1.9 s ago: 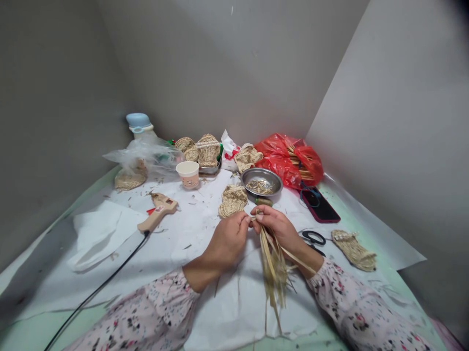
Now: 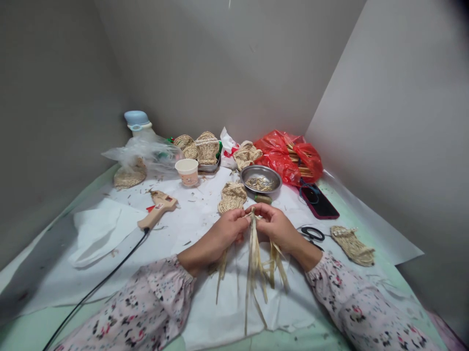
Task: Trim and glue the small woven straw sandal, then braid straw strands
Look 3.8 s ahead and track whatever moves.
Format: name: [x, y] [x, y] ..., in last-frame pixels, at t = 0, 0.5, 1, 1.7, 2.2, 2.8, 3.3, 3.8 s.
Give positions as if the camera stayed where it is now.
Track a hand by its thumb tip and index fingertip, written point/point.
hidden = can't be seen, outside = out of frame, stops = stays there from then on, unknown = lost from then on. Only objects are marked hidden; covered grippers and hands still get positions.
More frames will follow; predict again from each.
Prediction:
left hand: [254, 220]/[252, 223] [254, 217]/[255, 222] [253, 216]/[258, 219] [253, 215]/[249, 225] [250, 223]/[242, 232] [256, 220]/[248, 233] [250, 217]/[240, 226] [247, 217]/[237, 228]
right hand: [251, 225]/[246, 213] [251, 221]/[247, 212] [256, 217]/[247, 209] [255, 216]/[251, 213] [250, 216]/[255, 222] [251, 216]/[255, 221] [251, 214]/[255, 223] [251, 211]/[255, 224]

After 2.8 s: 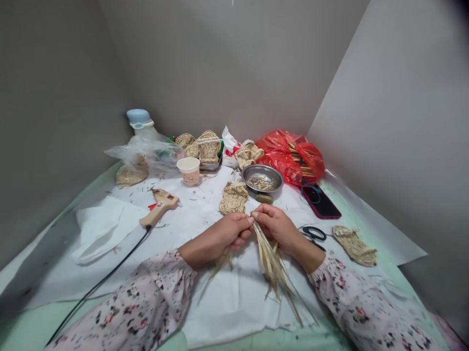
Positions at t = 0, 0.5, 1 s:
bundle of straw strands: [263, 246] [253, 244] [249, 245]
left hand: [258, 219]/[249, 232] [252, 216]/[241, 225] [249, 216]/[239, 227]

